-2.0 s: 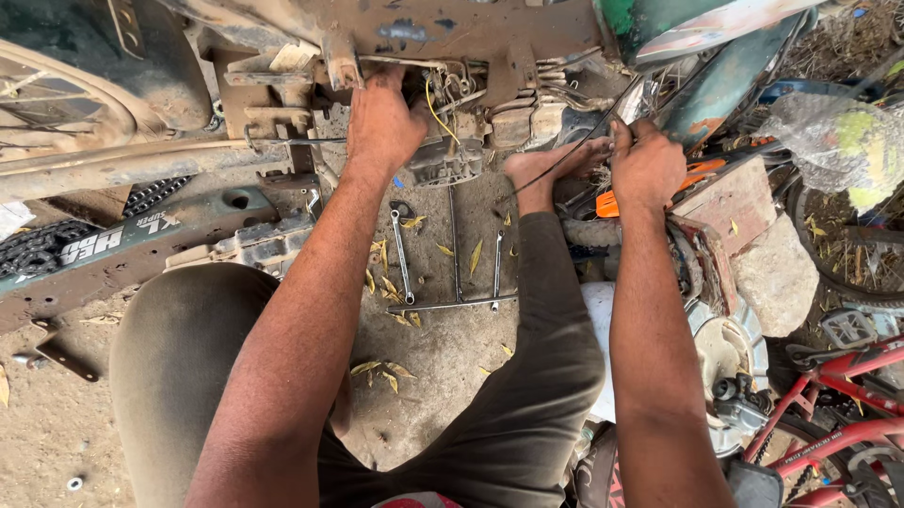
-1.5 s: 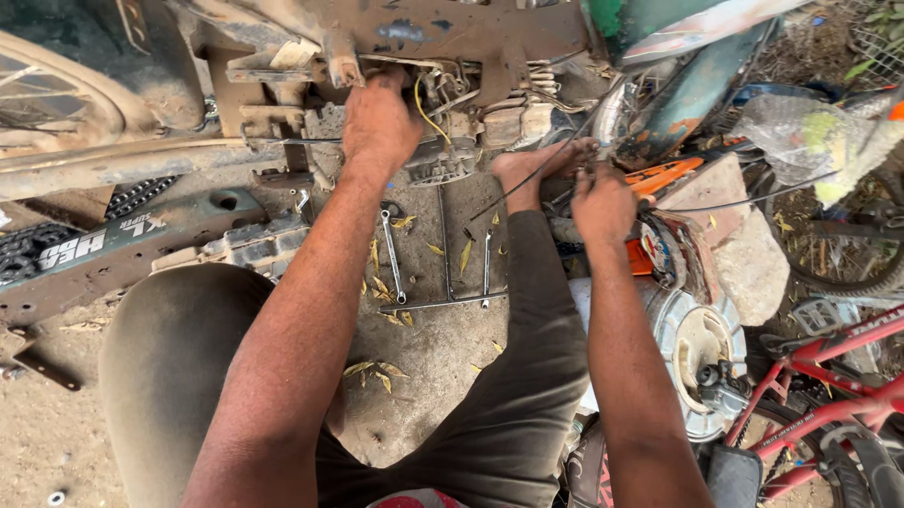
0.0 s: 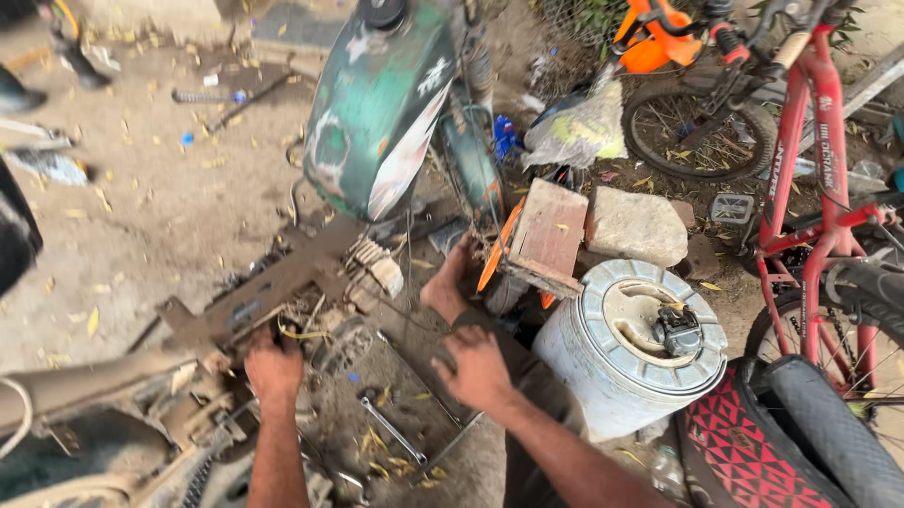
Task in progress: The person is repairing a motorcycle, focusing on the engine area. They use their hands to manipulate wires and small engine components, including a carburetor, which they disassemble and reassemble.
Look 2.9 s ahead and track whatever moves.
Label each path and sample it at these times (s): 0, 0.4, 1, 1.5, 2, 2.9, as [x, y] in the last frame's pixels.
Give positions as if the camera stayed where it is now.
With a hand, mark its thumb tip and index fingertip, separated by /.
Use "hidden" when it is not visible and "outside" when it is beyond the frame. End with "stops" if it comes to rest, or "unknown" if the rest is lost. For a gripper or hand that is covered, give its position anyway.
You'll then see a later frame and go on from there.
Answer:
black throttle cable: hidden [476, 116] [481, 132] [462, 157] [484, 57] [470, 114]
right hand: [436, 361]/[445, 342] [474, 176]/[486, 173] [478, 151]/[471, 151] [465, 175]/[456, 186] [481, 51]/[477, 53] [471, 144]/[471, 141]

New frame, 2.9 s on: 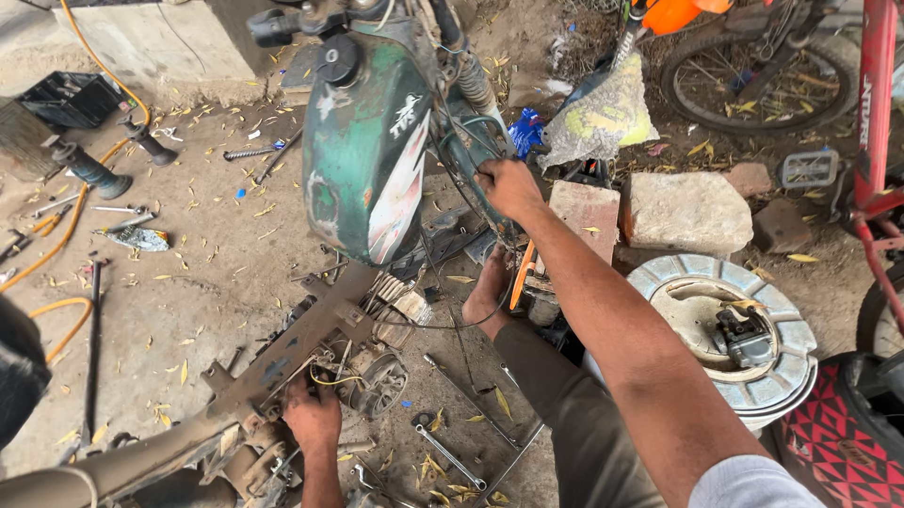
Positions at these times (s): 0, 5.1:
right hand: [471, 171]/[472, 168] [447, 148]/[454, 126]

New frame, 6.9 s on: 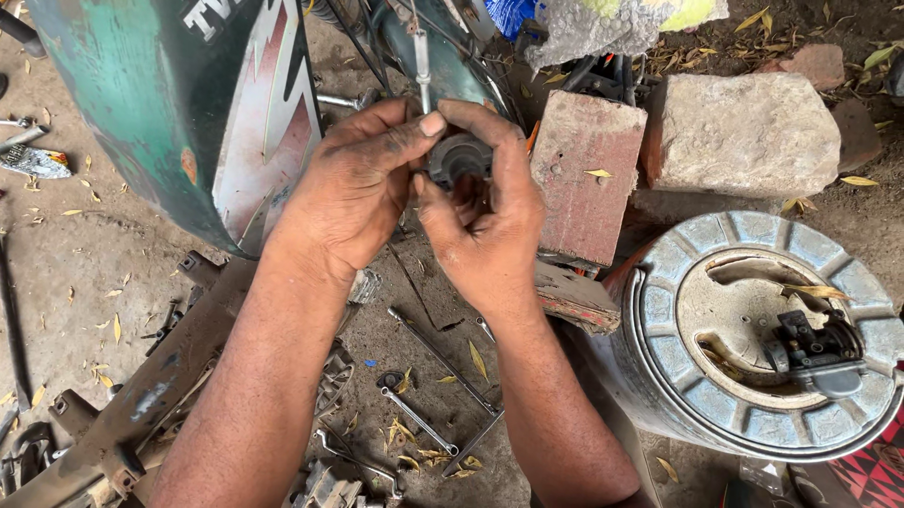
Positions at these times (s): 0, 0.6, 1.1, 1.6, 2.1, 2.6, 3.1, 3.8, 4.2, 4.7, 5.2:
black throttle cable: [417, 25] [414, 16] [388, 24] [367, 39] [359, 41] stops
black plastic throttle housing half: [459, 159] [461, 159] [454, 179] [418, 163] [410, 184] [411, 168] [417, 162] [422, 156] [414, 170] [423, 178] [434, 164]
bent metal cable guide tube: [424, 82] [423, 60] [395, 69] [376, 84] [367, 86] stops
left hand: [429, 126]/[443, 119] [439, 71]/[437, 116] [415, 72]/[395, 116] [404, 85]/[383, 128] [390, 90]/[375, 130] [393, 94]/[377, 128] [394, 95]/[377, 133] [396, 93]/[381, 124] stops
right hand: [421, 177]/[455, 109] [445, 190]/[450, 138] [441, 189]/[450, 125] [395, 189]/[431, 118] [425, 169]/[408, 153] [464, 180]/[451, 127] [458, 167]/[415, 146] [415, 197]/[426, 136] [437, 187]/[431, 149] [411, 178]/[425, 165] [448, 171]/[454, 131]

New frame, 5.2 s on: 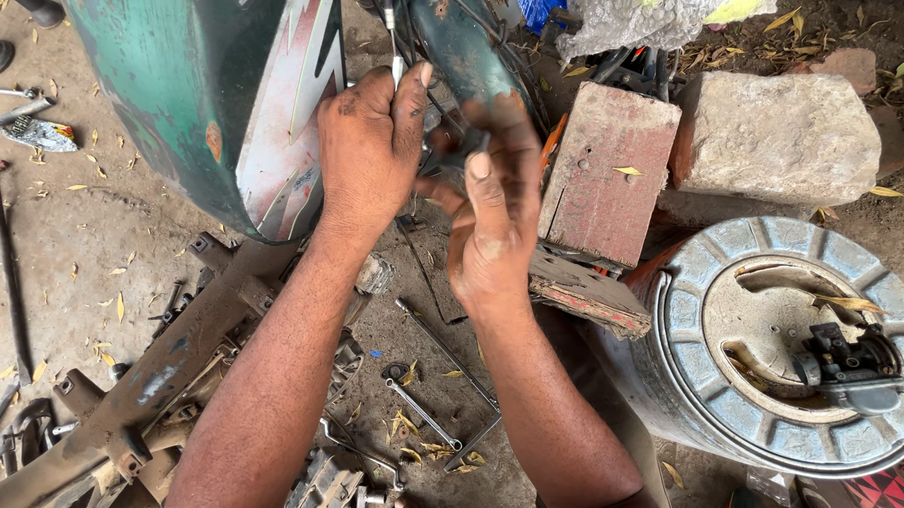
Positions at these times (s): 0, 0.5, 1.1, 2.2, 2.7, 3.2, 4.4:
black throttle cable: [390, 23] [380, 23] [393, 8] outside outside outside outside
black plastic throttle housing half: [466, 152] [463, 195] [471, 197] outside outside outside hidden
bent metal cable guide tube: [397, 71] [387, 68] [391, 52] [382, 30] [400, 40] [408, 67] [383, 64]
left hand: [424, 75]/[411, 112] [402, 67]/[403, 127] [409, 57]/[420, 110] [391, 53]/[412, 70] [401, 68]/[414, 70] [440, 140]/[421, 134] [398, 112]/[404, 142]
right hand: [483, 159]/[487, 118] [424, 180]/[436, 148] [438, 173]/[440, 160] outside outside outside [364, 50]/[383, 75]

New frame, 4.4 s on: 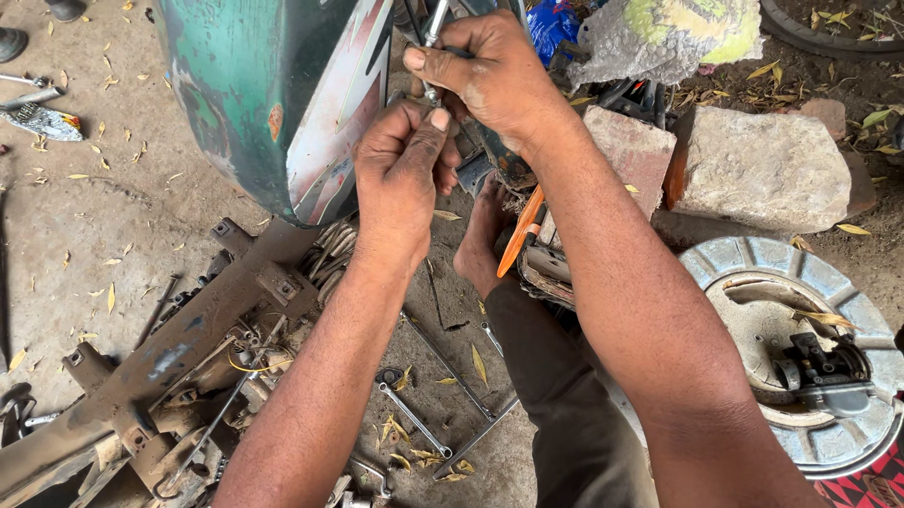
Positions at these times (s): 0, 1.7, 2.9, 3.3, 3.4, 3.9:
black throttle cable: [442, 8] hidden [426, 197] [407, 272] [414, 261] [434, 113]
left hand: [440, 113]/[443, 140] [335, 448]/[332, 424] [350, 443]/[346, 420] [362, 428]/[357, 378] [372, 432]/[367, 368] [383, 405]/[382, 381]

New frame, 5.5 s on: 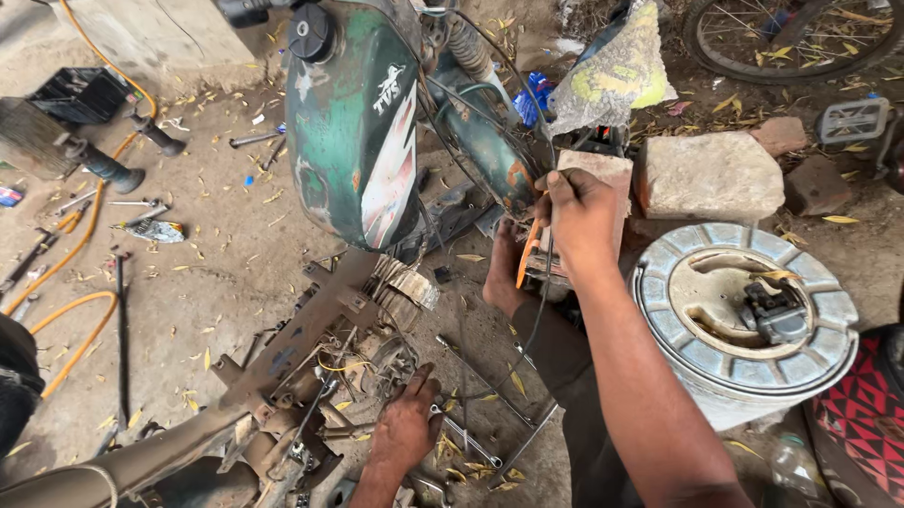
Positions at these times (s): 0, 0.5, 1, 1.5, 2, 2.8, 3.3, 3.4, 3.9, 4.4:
black throttle cable: [548, 155] [482, 259] [544, 313] [471, 333] [465, 307] [535, 311] [528, 349] [546, 348] [604, 263] [621, 321]
black plastic throttle housing half: hidden hidden [559, 287] [520, 312] [487, 333] [524, 363] [549, 384] [554, 389] [740, 310] [696, 360]
left hand: [435, 419]/[435, 388] [441, 394]/[450, 377] [452, 395]/[449, 380] [483, 417]/[473, 369] [477, 404]/[482, 415] [493, 419]/[493, 408] [460, 407]/[446, 403] [428, 391]/[418, 390] [342, 387]/[325, 387] [369, 393]/[357, 391]
right hand: [550, 172]/[539, 188] [495, 332]/[489, 336] [589, 251]/[562, 268] [465, 366]/[471, 366] [463, 308]/[462, 308] [504, 359]/[513, 355] [510, 395]/[510, 395] [549, 362]/[550, 360] [779, 288]/[768, 268] [727, 327]/[718, 320]

